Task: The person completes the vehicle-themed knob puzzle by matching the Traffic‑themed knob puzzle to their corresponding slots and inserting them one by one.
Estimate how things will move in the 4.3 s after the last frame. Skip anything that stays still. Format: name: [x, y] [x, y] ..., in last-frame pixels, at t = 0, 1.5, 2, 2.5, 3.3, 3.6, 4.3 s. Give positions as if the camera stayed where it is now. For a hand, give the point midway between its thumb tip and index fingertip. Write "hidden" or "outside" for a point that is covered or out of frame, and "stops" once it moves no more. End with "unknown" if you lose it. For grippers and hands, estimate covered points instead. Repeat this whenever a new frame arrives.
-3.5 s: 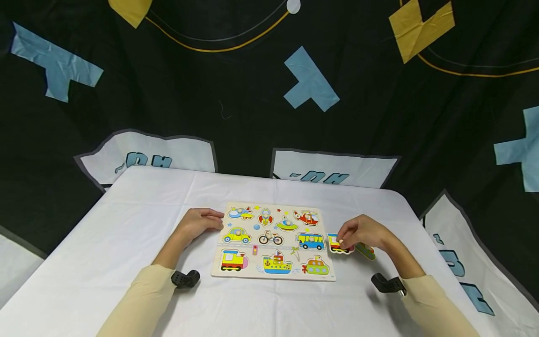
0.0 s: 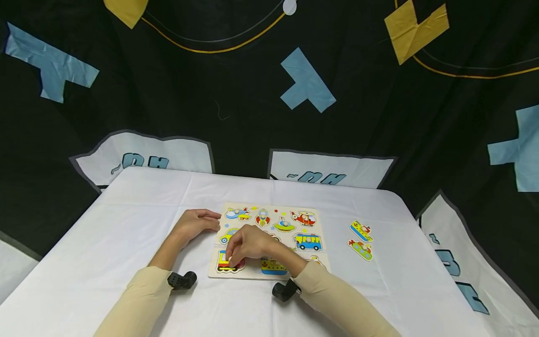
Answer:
right hand: [223, 261] [224, 259] [233, 251] [249, 239] [281, 224] [298, 218] [336, 212]

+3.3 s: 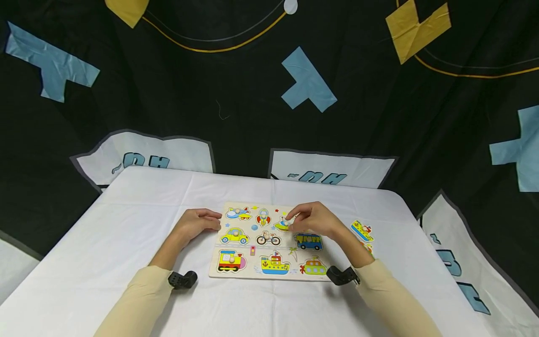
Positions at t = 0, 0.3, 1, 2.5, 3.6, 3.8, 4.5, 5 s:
right hand: [282, 224] [299, 218] [337, 212] [354, 227] [355, 227] [355, 227] [355, 224] [346, 224]

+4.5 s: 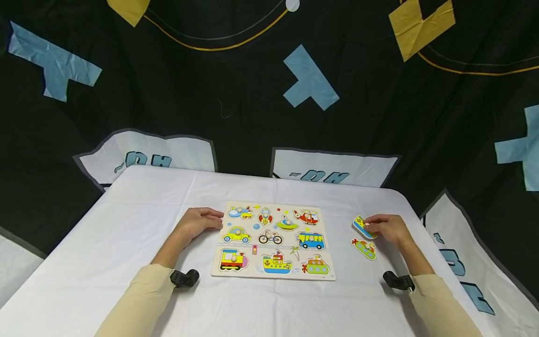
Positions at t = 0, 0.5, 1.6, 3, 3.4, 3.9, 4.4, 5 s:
yellow and blue ship puzzle piece: [363, 227] [356, 229] [327, 234] [290, 254] [282, 260] [276, 264] stops
right hand: [357, 223] [349, 224] [318, 229] [283, 250] [275, 256] [269, 260] stops

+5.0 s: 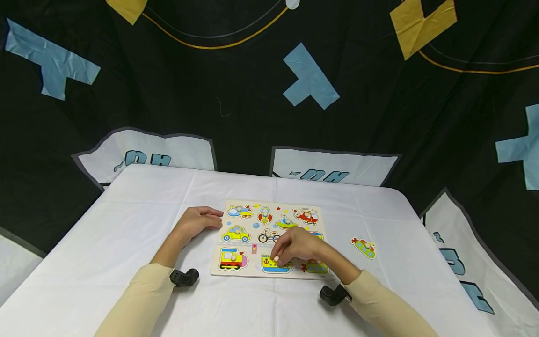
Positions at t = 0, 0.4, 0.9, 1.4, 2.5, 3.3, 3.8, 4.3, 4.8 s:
green submarine puzzle piece: [364, 248] [364, 248] [364, 248] [364, 248] [364, 247] [364, 248] [361, 246] [349, 245] [334, 254]
right hand: [269, 259] [272, 254] [287, 248] [318, 236] [357, 244] [357, 245] [354, 241] [341, 241] [326, 250]

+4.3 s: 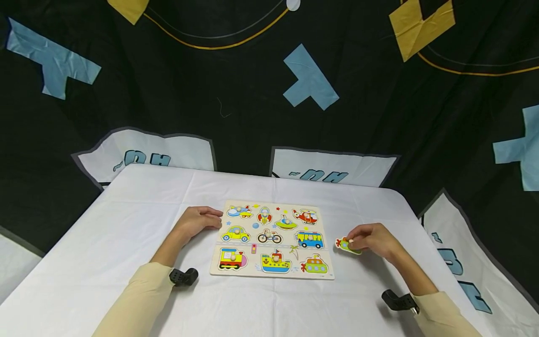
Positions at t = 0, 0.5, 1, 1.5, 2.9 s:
green submarine puzzle piece: [349, 245] [334, 254] [321, 262] [316, 265] [315, 266]
right hand: [340, 242] [326, 250] [314, 257] [309, 261] [307, 261]

